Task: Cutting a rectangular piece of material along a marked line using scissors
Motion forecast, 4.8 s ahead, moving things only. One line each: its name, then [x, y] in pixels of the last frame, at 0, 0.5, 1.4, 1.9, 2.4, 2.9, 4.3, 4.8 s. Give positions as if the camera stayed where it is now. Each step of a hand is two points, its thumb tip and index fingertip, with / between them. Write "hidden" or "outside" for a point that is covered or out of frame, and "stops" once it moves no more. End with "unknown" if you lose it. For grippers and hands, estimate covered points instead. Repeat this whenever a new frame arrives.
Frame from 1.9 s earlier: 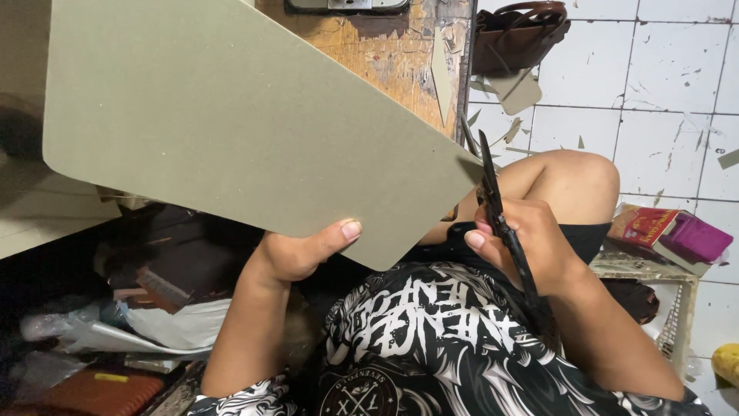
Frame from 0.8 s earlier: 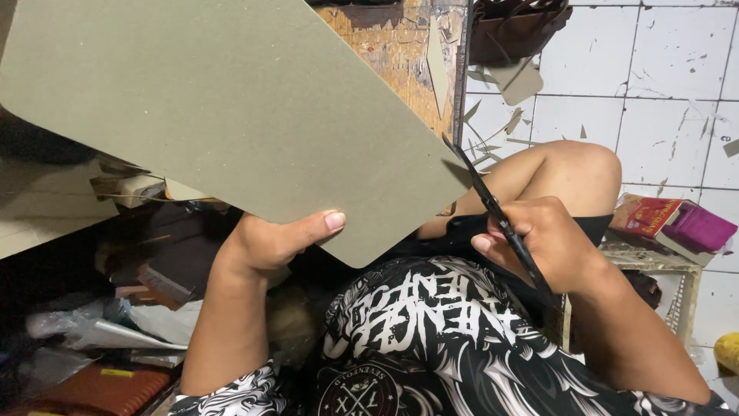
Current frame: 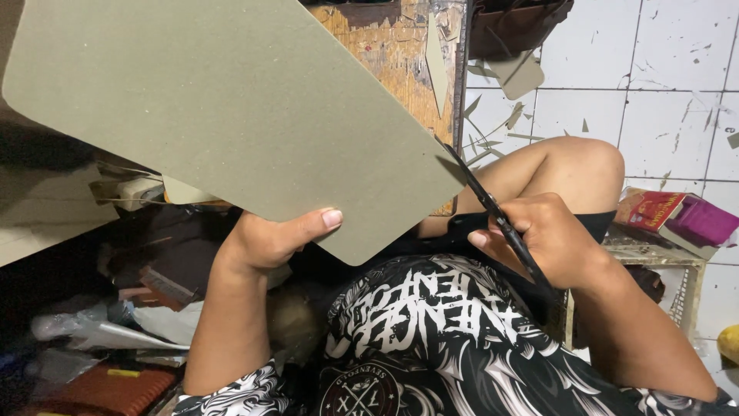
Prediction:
large black scissors: [491, 207] [492, 208] [478, 207] [476, 205] [475, 206] [473, 204] [498, 181] [521, 178]
grey-green board with rounded corners: [214, 104] [222, 104] [254, 74] [252, 74] [248, 74] [242, 75] [228, 123] [216, 93]
left hand: [325, 224]/[322, 173] [327, 226]/[335, 200] [334, 195]/[313, 147] [330, 195]/[305, 144] [332, 195]/[304, 143] [327, 195]/[304, 151] [207, 175]/[147, 148] [295, 153]/[216, 101]
right hand: [481, 239]/[506, 248] [477, 237]/[504, 248] [458, 236]/[479, 241] [457, 233]/[482, 244] [455, 230]/[481, 248] [455, 231]/[483, 245] [475, 206]/[490, 223] [491, 210]/[506, 228]

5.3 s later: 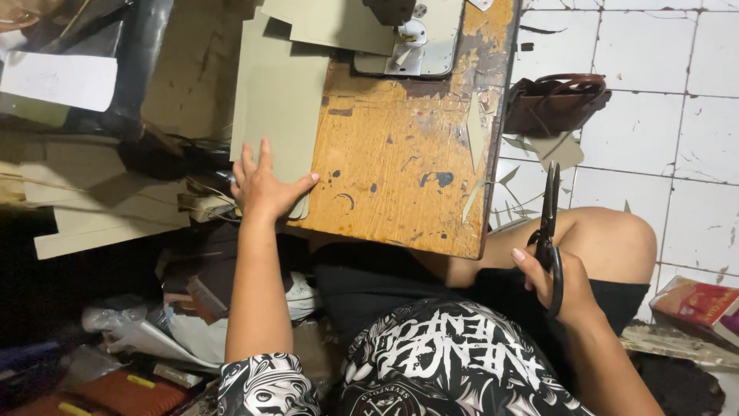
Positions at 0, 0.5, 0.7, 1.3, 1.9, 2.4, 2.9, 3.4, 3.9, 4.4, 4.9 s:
large black scissors: [547, 235] [609, 230] [619, 245] [644, 255] [639, 259] [642, 260] [598, 244] [571, 229] [571, 233] [556, 235] [561, 236]
grey-green board with marked outline: [337, 21] [337, 21] [337, 21] [337, 21] outside outside [357, 114] [387, 194] [386, 194] [412, 191] [416, 195]
thin board offcut strip: [471, 200] [471, 200] [494, 180] hidden hidden hidden hidden hidden hidden hidden hidden
left hand: [317, 179]/[264, 140] [451, 210]/[416, 154] [485, 190]/[445, 125] [539, 203]/[546, 178] [321, 55]/[308, 58] [302, 51]/[301, 44] [313, 180]/[316, 165] [368, 253]/[373, 228] [369, 248]/[363, 231] [399, 278]/[398, 265] [389, 271]/[392, 258]
right hand: [516, 256]/[520, 273] [539, 250]/[557, 214] [540, 256]/[557, 236] [593, 265]/[593, 268] [591, 266]/[585, 273] [589, 268]/[589, 271] [560, 260]/[563, 266] [526, 255]/[528, 257] [515, 257]/[526, 262] [498, 267]/[505, 268] [499, 264]/[514, 260]

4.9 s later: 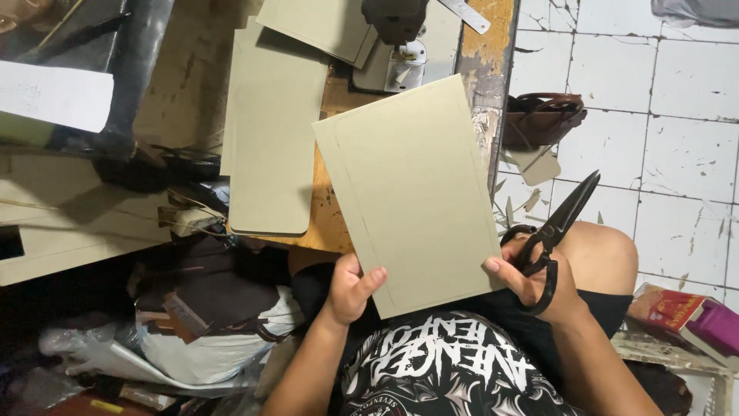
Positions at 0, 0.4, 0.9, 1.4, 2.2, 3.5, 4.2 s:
large black scissors: [546, 236] [532, 234] [547, 220] [544, 220] [490, 254] [507, 247] [507, 244]
grey-green board with marked outline: [411, 196] [412, 204] [415, 211] [418, 213] [336, 150] [383, 157] [361, 153]
left hand: [383, 273]/[385, 260] [392, 251]/[383, 234] [397, 265]/[396, 245] [380, 245]/[392, 236] [333, 217]/[325, 200] [375, 240]/[364, 210] [359, 227]/[348, 202]
right hand: [489, 264]/[502, 259] [483, 263]/[496, 262] [488, 251]/[498, 255] [488, 250]/[497, 250] [468, 283]/[471, 284] [472, 271]/[487, 290] [478, 270]/[482, 280]

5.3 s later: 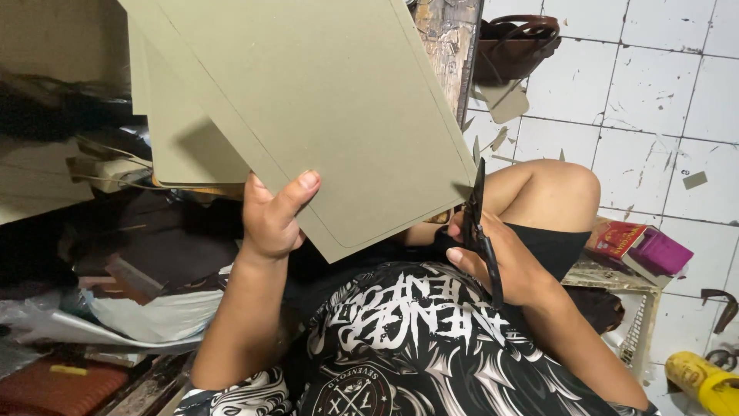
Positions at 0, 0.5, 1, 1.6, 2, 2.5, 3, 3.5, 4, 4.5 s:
grey-green board with marked outline: [309, 87] [308, 95] [312, 101] [315, 101] [313, 102] [315, 102] [323, 97] [306, 99] [315, 103] [318, 104]
left hand: [316, 182]/[300, 146] [311, 181]/[294, 148] [307, 185]/[292, 152] [306, 183]/[293, 155] [308, 182]/[293, 152] [308, 186]/[293, 155] [306, 194]/[291, 145] [313, 196]/[300, 164] [323, 197]/[315, 164] [324, 199]/[316, 165]
right hand: [446, 250]/[448, 233] [446, 256]/[452, 252] [448, 255]/[470, 266] [451, 255]/[471, 269] [450, 253]/[472, 271] [448, 254]/[476, 271] [447, 244]/[474, 266] [441, 255]/[457, 260] [446, 250]/[464, 264] [444, 249]/[469, 270]

